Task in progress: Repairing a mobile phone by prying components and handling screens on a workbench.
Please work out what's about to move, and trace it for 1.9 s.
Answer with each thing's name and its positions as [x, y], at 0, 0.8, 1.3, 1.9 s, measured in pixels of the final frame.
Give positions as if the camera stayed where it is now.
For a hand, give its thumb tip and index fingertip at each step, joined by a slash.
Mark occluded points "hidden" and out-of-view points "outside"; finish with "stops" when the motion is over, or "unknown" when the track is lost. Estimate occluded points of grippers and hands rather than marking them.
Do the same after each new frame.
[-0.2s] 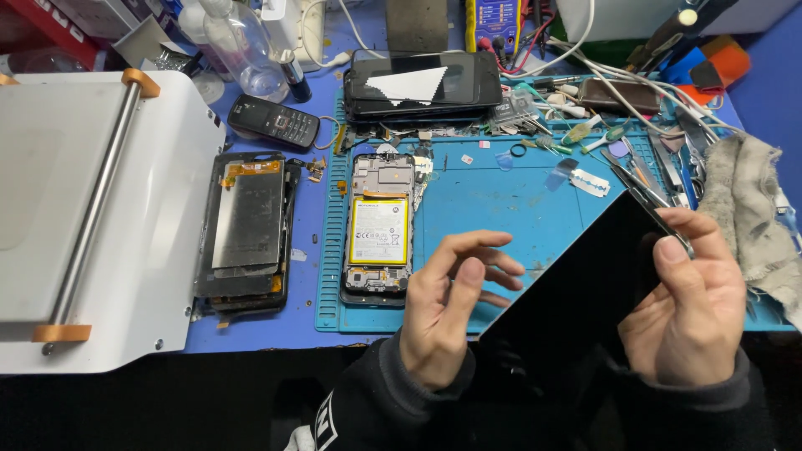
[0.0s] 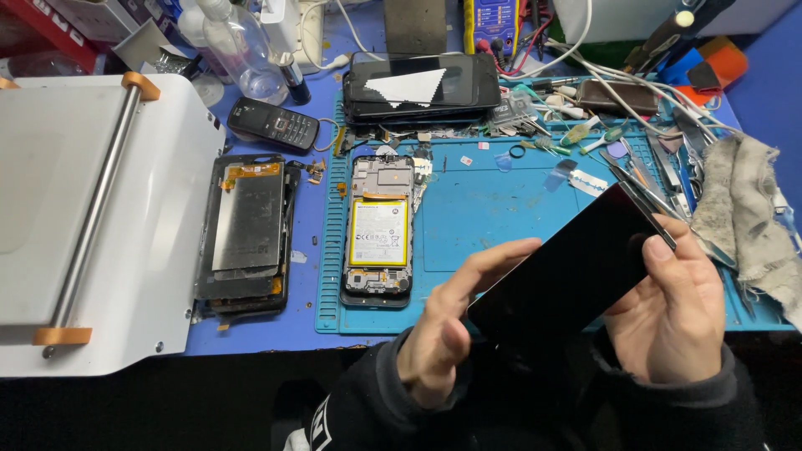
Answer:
black phone screen panel: [564, 276] [553, 299] [544, 293] [530, 293]
left hand: [478, 316]/[522, 239] [529, 323]/[538, 284] [570, 338]/[556, 260] [548, 339]/[541, 264]
right hand: [660, 245]/[650, 226] [630, 281]/[628, 250] [601, 285]/[609, 241] [630, 286]/[625, 256]

